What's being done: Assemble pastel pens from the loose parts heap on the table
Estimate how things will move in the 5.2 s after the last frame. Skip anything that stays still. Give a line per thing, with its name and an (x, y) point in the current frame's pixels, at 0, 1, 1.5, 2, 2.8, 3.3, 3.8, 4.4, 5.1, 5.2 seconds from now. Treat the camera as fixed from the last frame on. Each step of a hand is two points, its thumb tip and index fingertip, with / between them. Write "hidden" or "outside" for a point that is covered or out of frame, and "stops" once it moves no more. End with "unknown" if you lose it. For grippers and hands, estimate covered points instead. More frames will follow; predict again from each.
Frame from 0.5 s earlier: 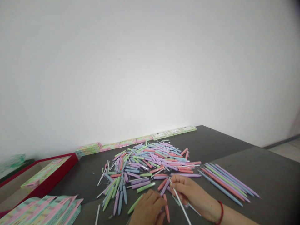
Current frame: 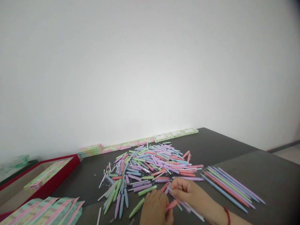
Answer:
white pen refill: (188, 207) (192, 220) (179, 216) (174, 213) (175, 192) (170, 195) hidden hidden hidden hidden
pink pen front section: (172, 205) (172, 209) (172, 193) (171, 188) (180, 178) (179, 182) (176, 193) (174, 199) (168, 206) (170, 206)
left hand: (164, 208)/(167, 206) (171, 207)/(169, 211) unknown
right hand: (171, 191)/(173, 196) (174, 218)/(178, 224) (169, 203)/(173, 207) (168, 197)/(167, 204) (176, 180)/(173, 184) (173, 187)/(170, 189) (168, 199)/(168, 203) (171, 200)/(166, 209) (169, 201)/(176, 214) (171, 201)/(178, 215)

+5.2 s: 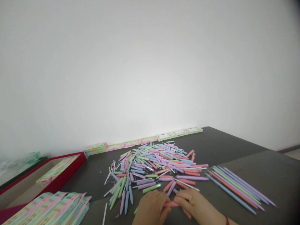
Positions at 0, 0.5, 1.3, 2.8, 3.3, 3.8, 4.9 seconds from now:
pink pen front section: (174, 204) (179, 201) (175, 203) (174, 197) (165, 221) (168, 224) hidden
pink pen barrel: (165, 204) (166, 202) (165, 203) (159, 182) (155, 207) (157, 207) hidden
left hand: (165, 210)/(168, 207) (165, 208)/(168, 205) (164, 207)/(168, 204) (155, 184)/(151, 169) (146, 180)/(148, 179) (146, 180)/(148, 181) (137, 173)/(140, 173)
right hand: (175, 200)/(182, 213) (177, 205)/(179, 204) (176, 200)/(181, 214) (171, 200)/(172, 210) unknown

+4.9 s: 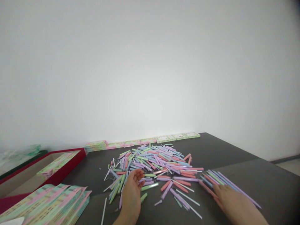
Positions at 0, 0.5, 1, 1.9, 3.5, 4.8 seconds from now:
pink pen barrel: hidden (212, 187) hidden hidden hidden (219, 195)
left hand: (137, 171)/(140, 171) (157, 206)/(162, 203) (158, 207)/(160, 203) (156, 207)/(158, 204) (155, 201)/(159, 198) unknown

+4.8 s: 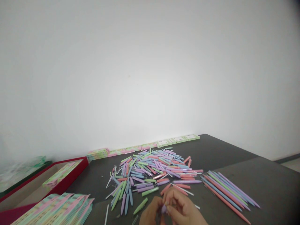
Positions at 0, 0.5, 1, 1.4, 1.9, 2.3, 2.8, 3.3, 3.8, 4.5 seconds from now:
purple pen barrel: hidden (162, 209) (162, 208) (154, 198) (154, 200) (157, 209) (161, 214) (159, 209) (161, 208) (160, 205)
small purple pen plunger: (163, 210) (163, 210) (163, 210) (163, 210) (166, 202) (169, 205) (168, 211) (166, 207) (169, 195) hidden
right hand: (165, 205)/(167, 207) (167, 200)/(169, 203) (166, 202)/(169, 206) (166, 205)/(163, 199) (173, 203)/(169, 205) (176, 203)/(174, 207) (174, 211)/(171, 212) (167, 209)/(167, 207) (170, 195)/(169, 197) (173, 191)/(166, 195)

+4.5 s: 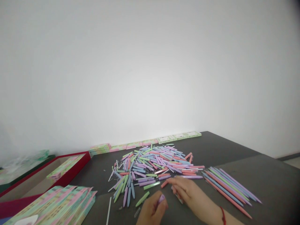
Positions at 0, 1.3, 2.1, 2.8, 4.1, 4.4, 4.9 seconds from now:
purple pen barrel: (161, 199) (165, 217) (166, 216) (165, 214) (159, 213) stops
white pen refill: hidden hidden hidden hidden (147, 197) (150, 186) (149, 188)
left hand: (165, 198)/(165, 210) (163, 220)/(168, 219) (166, 221)/(170, 217) (162, 217)/(168, 212) (146, 184)/(150, 191) (151, 185)/(154, 189) (149, 186)/(153, 192)
right hand: (174, 185)/(167, 189) (164, 178)/(162, 177) (169, 171)/(168, 171) (190, 193)/(176, 182) (163, 183)/(159, 183) (155, 178)/(156, 174) (158, 178)/(159, 173)

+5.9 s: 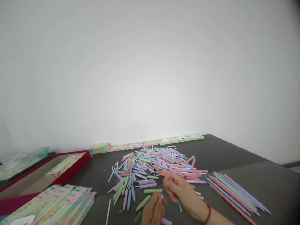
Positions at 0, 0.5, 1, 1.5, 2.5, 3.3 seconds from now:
purple pen barrel: (166, 222) (166, 222) (166, 222) (166, 222) (162, 203) (162, 204)
white pen refill: (162, 198) (161, 196) (161, 196) (160, 199) (174, 192) (175, 190)
left hand: (161, 198)/(165, 208) (160, 196)/(164, 207) (161, 197)/(164, 208) (160, 199)/(164, 202) (160, 206)/(161, 207) (161, 207)/(162, 208)
right hand: (164, 179)/(166, 186) (165, 181)/(166, 187) (163, 183)/(165, 189) (160, 195)/(161, 198) (180, 179)/(180, 186) (183, 179)/(182, 185)

